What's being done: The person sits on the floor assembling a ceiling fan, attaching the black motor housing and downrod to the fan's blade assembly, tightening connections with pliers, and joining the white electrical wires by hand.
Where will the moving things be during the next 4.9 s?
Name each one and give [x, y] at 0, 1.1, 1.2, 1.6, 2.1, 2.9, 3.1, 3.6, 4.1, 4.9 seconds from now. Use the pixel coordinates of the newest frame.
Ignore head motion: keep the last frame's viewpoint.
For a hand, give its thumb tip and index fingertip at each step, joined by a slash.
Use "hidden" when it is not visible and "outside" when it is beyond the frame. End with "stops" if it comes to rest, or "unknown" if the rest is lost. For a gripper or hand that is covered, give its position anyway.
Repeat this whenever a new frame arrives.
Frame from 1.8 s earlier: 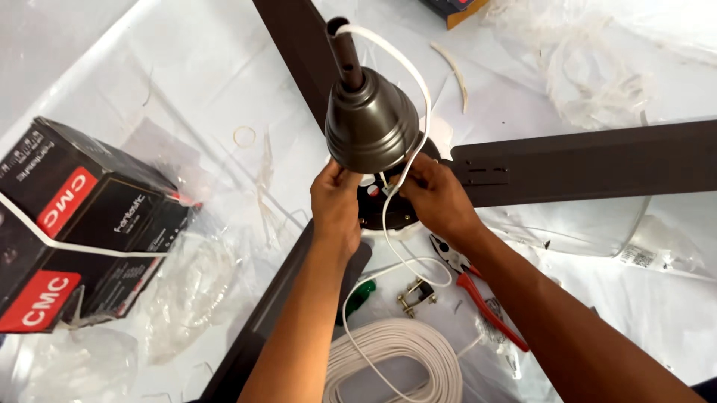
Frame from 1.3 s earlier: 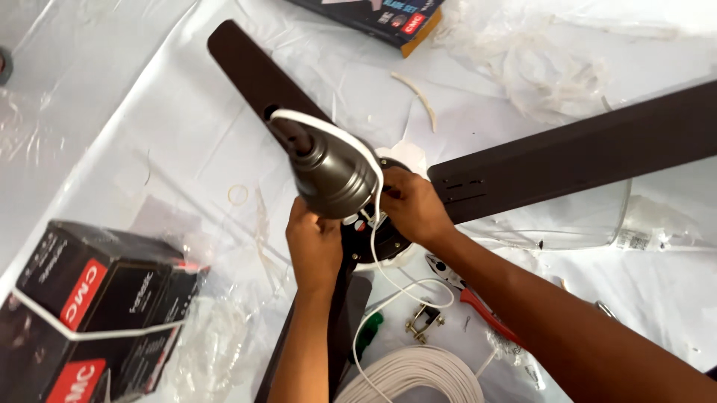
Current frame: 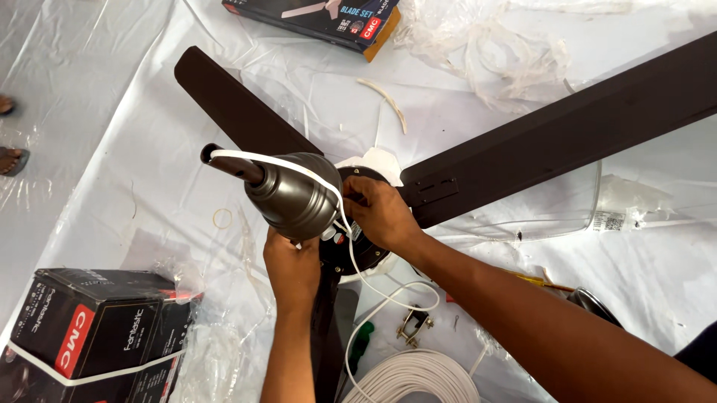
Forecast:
red-handled pliers: [450, 297] [450, 297] [450, 297] [450, 297] [450, 297] [450, 297] [450, 297] [450, 297] [447, 294] [449, 176]
left hand: [314, 222]/[310, 223] [313, 216]/[306, 219] [312, 217]/[305, 218] [313, 216]/[303, 216] [312, 216]/[302, 217] [307, 214]/[299, 214] [304, 212]/[296, 209] [300, 212]/[295, 207] [290, 219]/[287, 202] [276, 230]/[281, 226]
right hand: [342, 204]/[345, 201] [343, 205]/[345, 203] [344, 204]/[346, 201] [341, 209]/[335, 189] [338, 209]/[330, 187] [337, 206]/[329, 185] [334, 205]/[325, 187] [332, 203]/[332, 179] [472, 337]/[467, 272] [458, 228]/[447, 212]

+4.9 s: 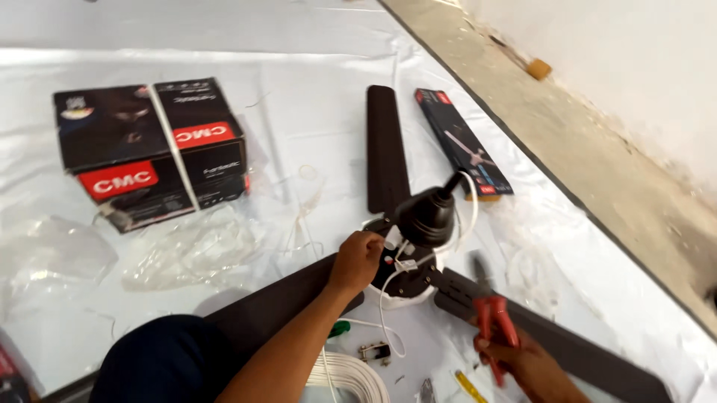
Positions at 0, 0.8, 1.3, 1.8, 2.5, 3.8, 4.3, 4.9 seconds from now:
red-handled pliers: [491, 313] [447, 273] [442, 262] [442, 266] [434, 254] stops
left hand: [381, 242]/[382, 242] [392, 228]/[394, 225] [391, 226]/[394, 222] [391, 223]/[394, 221] [383, 225]/[387, 222] stops
right hand: [478, 343]/[470, 329] [458, 302]/[446, 255] [456, 292]/[444, 247] [452, 288]/[439, 254] [448, 281]/[446, 248] [448, 281]/[435, 242] [450, 285]/[433, 244] [453, 285]/[435, 243]

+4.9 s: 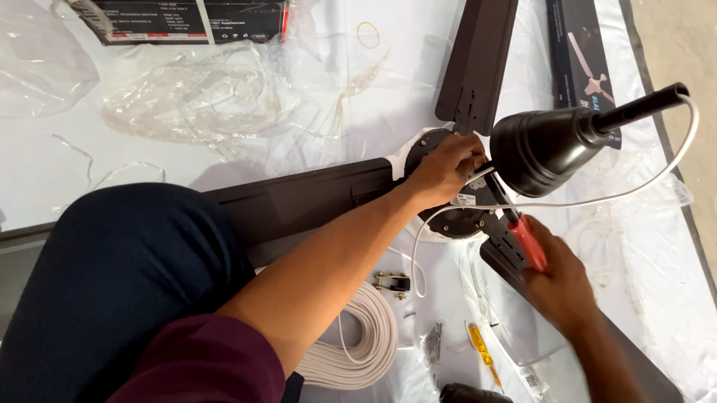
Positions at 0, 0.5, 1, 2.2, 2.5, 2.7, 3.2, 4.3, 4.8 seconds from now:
red-handled pliers: [519, 227] [520, 225] [515, 221] [516, 225] [522, 225] [531, 223] [517, 219] [540, 294] [496, 360]
left hand: [475, 160]/[480, 161] [480, 160]/[489, 147] [474, 163]/[494, 150] [473, 160]/[485, 145] [475, 164]/[484, 152] [477, 166]/[483, 156] [467, 171]/[480, 160] [480, 165]/[478, 157] [461, 253]/[449, 249]
right hand: [527, 273]/[530, 213] [531, 267]/[545, 212] [532, 263]/[533, 210] [531, 267]/[530, 213] [534, 269]/[544, 210] [546, 266]/[550, 207] [534, 257]/[539, 207] [550, 341]/[547, 278] [514, 399]/[499, 331]

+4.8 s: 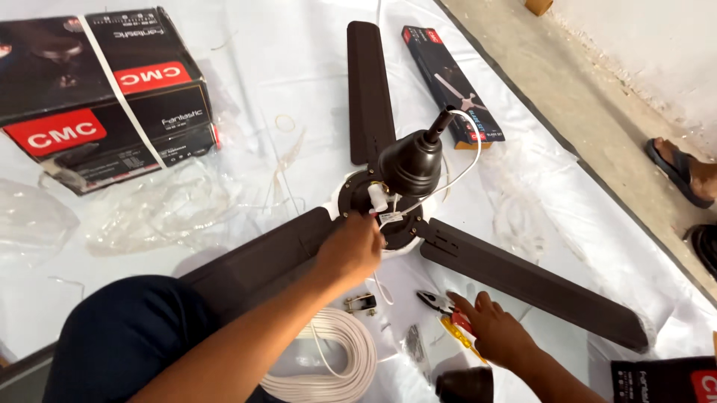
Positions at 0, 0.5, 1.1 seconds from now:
left hand: [379, 239]/[370, 240] [353, 329]/[346, 317] [358, 320]/[348, 309]
right hand: [481, 341]/[450, 292] [391, 334]/[388, 321] [385, 344]/[382, 331]

